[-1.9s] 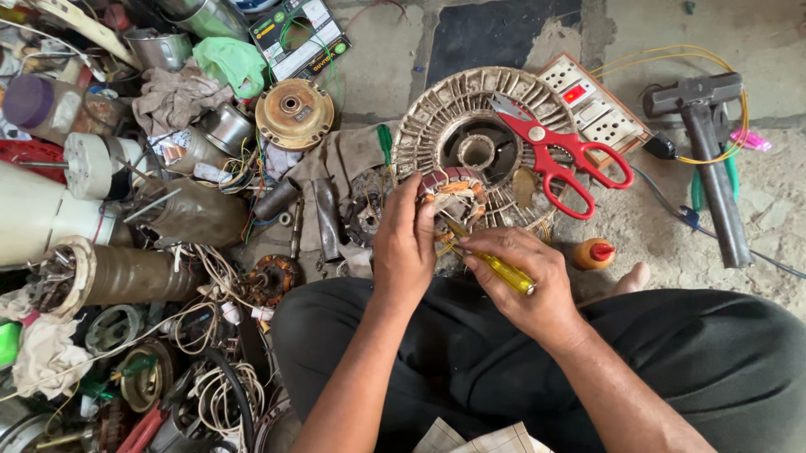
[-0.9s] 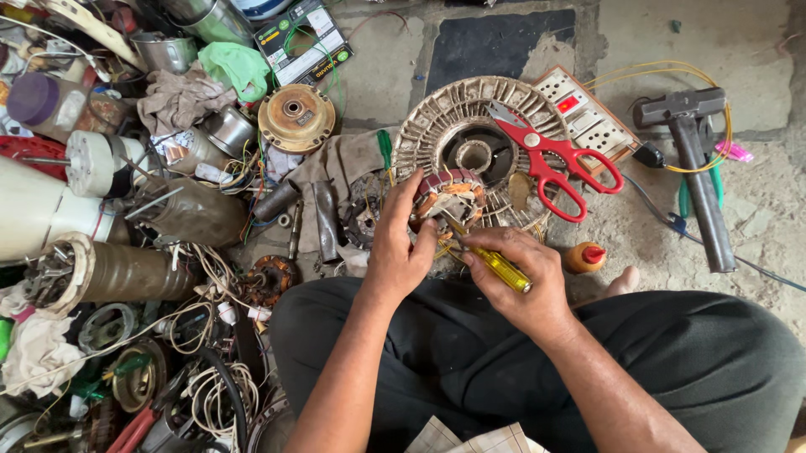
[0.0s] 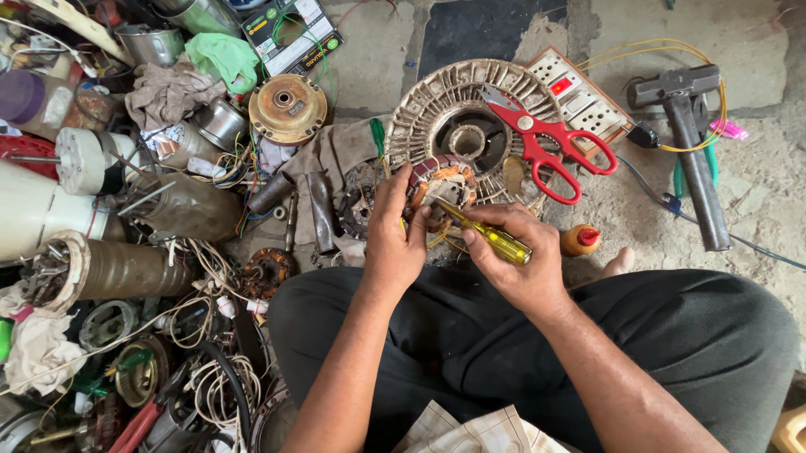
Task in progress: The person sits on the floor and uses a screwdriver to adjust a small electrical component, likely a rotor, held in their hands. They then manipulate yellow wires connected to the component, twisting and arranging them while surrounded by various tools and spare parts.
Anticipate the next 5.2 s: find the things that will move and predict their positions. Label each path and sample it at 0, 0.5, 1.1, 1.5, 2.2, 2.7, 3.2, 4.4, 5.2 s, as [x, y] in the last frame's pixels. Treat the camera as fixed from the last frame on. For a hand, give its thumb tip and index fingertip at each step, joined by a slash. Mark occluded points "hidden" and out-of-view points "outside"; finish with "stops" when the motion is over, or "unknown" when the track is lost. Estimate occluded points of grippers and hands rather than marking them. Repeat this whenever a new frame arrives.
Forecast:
yellow-handled screwdriver: [489, 233] [487, 236] [486, 236] [620, 197] [551, 219] [550, 226] [655, 196] [566, 203] [556, 198]
red stator with copper coils: [441, 189] [444, 192] [441, 193] [474, 201] [468, 204] [464, 209] [458, 202] [456, 211] [469, 219]
left hand: [423, 205]/[408, 161] [427, 209]/[411, 166] [426, 210]/[404, 165] [459, 230]/[464, 210] [479, 276]/[470, 281] [466, 272]/[459, 274] [450, 250]/[446, 250] [452, 259]/[442, 260] [458, 266]/[445, 268]
right hand: [468, 236]/[471, 213] [467, 238]/[464, 220] [467, 239]/[462, 220] [625, 183]/[607, 182] [544, 219]/[515, 214] [535, 217]/[511, 216] [670, 168]/[626, 178] [545, 202]/[528, 201] [547, 191]/[527, 193]

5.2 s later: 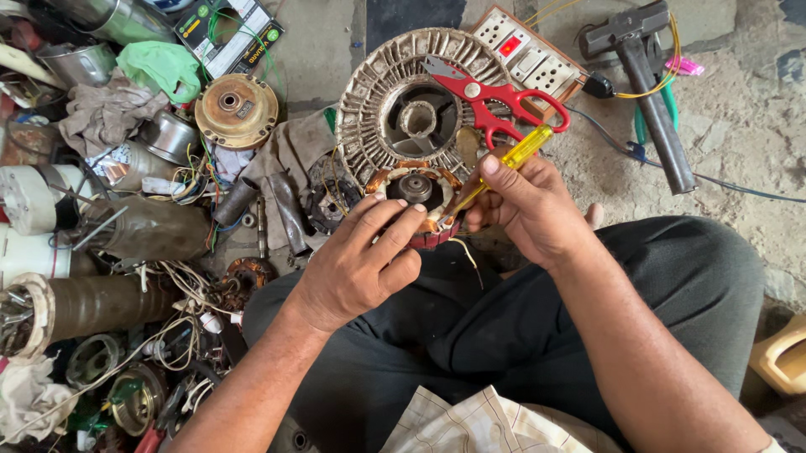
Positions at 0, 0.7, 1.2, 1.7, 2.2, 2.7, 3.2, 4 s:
yellow-handled screwdriver: [504, 166] [501, 174] [498, 175] [495, 180] [495, 180] [498, 177] [494, 186] [487, 187]
red stator with copper coils: [418, 201] [417, 202] [414, 203] [412, 205] [412, 204] [415, 207] [419, 215] [424, 235]
left hand: [415, 250]/[401, 255] [411, 252]/[399, 251] [408, 249]/[395, 251] [407, 254]/[394, 253] [408, 249]/[395, 251] [408, 254]/[397, 253] [414, 261]/[403, 259] [405, 263]/[401, 260]
right hand: [493, 160]/[475, 166] [493, 162]/[479, 181] [495, 163]/[481, 179] [493, 165]/[476, 184] [493, 163]/[475, 182] [494, 168]/[482, 180] [489, 170]/[480, 189] [484, 169]/[471, 188]

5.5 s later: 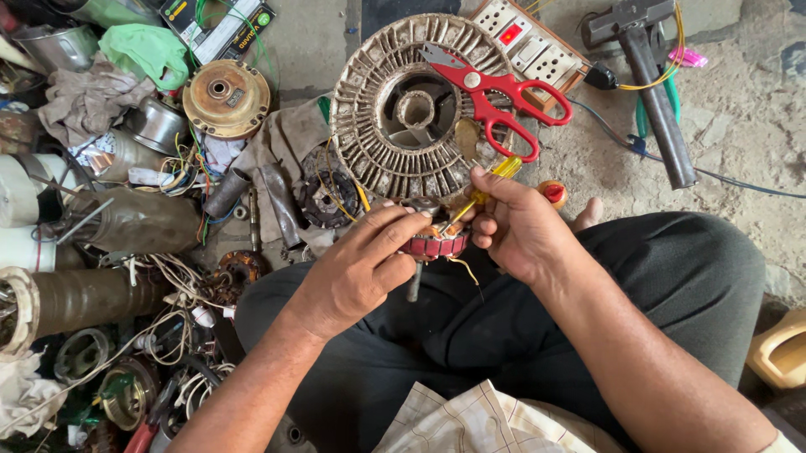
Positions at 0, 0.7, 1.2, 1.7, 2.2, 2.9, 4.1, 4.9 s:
yellow-handled screwdriver: [486, 190] [484, 184] [555, 133] [564, 127] [555, 140] [565, 149] [463, 102] [456, 112]
red stator with copper coils: [428, 232] [428, 234] [416, 223] [413, 145] [396, 146] [378, 146] [405, 151] [413, 153]
left hand: [409, 270]/[403, 262] [404, 257]/[392, 264] [397, 250]/[388, 256] [398, 183]/[395, 187] [408, 176]/[386, 180] [377, 168]/[351, 145] [396, 123]/[399, 129] [397, 124]/[413, 128]
right hand: [481, 171]/[472, 186] [485, 158]/[468, 182] [576, 109]/[541, 124] [578, 108]/[550, 119] [565, 121]/[546, 135] [569, 130]/[545, 156] [422, 108]/[434, 104] [419, 117]/[426, 109]

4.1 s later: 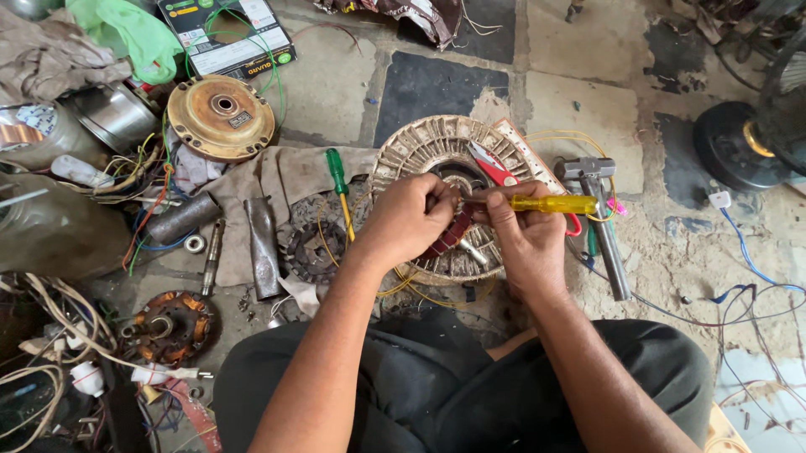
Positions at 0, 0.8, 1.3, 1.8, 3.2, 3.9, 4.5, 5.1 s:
right hand: [495, 196]/[498, 195] [484, 201]/[491, 197] [481, 203]/[487, 197] [479, 205]/[485, 199] [491, 200]/[498, 197] [492, 200]/[497, 198] [500, 198]/[504, 196] [495, 202]/[500, 199]

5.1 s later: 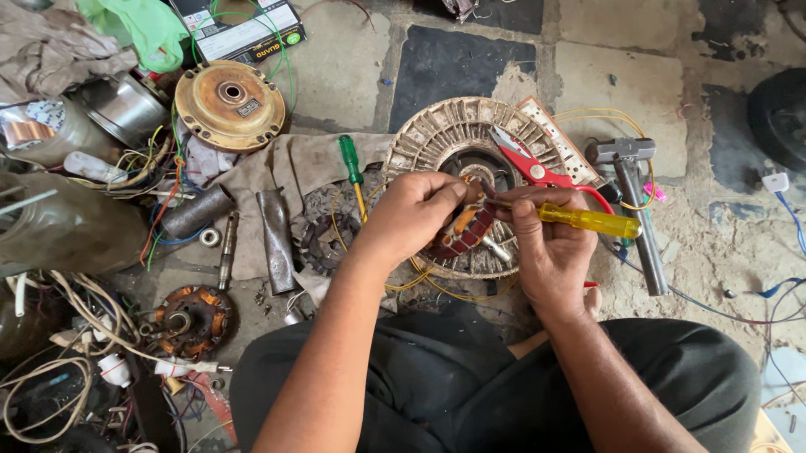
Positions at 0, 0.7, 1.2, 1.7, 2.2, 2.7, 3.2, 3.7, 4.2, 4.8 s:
yellow-handled screwdriver: [563, 216] [547, 227] [546, 227] [549, 225] [546, 227] [630, 296] [567, 346] [520, 417] [469, 449] [459, 442]
left hand: [463, 187]/[471, 192] [460, 194]/[472, 204] [457, 194]/[473, 200] [457, 194]/[472, 202] [457, 194]/[472, 201] [412, 169]/[424, 170] [400, 245]/[402, 231] [300, 268]/[284, 252] [348, 241]/[316, 232] [343, 221]/[330, 216]
right hand: [522, 202]/[527, 199] [501, 215]/[511, 207] [501, 212]/[510, 207] [506, 213]/[513, 208] [502, 214]/[509, 209] [583, 276]/[580, 266] [525, 342]/[530, 331] [495, 421]/[497, 410] outside/[469, 445] outside/[456, 435]

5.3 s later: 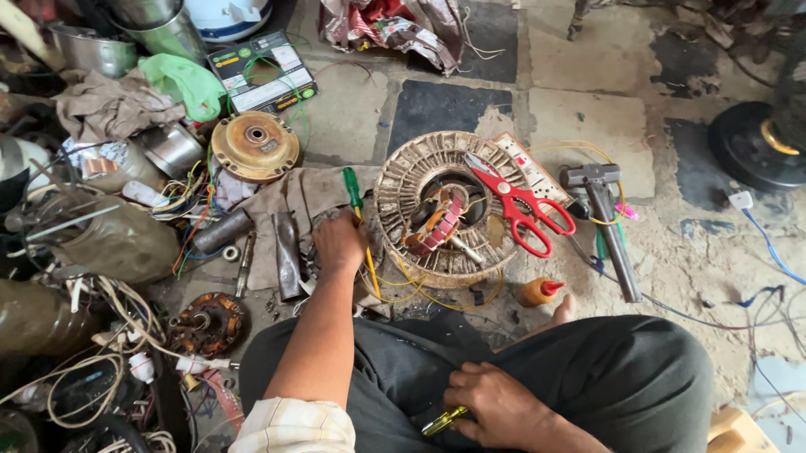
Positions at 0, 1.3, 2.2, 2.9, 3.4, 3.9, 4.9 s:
yellow-handled screwdriver: [453, 413] [550, 207] [510, 206] [507, 205] [507, 210] stops
loose yellow wire: [397, 284] [412, 175] [425, 185] [414, 186] [415, 193] stops
left hand: [362, 227]/[356, 223] [426, 182]/[431, 177] [446, 196]/[439, 184] [420, 187]/[416, 182] [419, 193]/[428, 173] stops
right hand: [458, 432]/[452, 410] [546, 204]/[521, 216] [474, 193]/[476, 183] [469, 194]/[473, 189] [466, 201]/[474, 201] [458, 204]/[469, 201] [464, 197]/[473, 199]

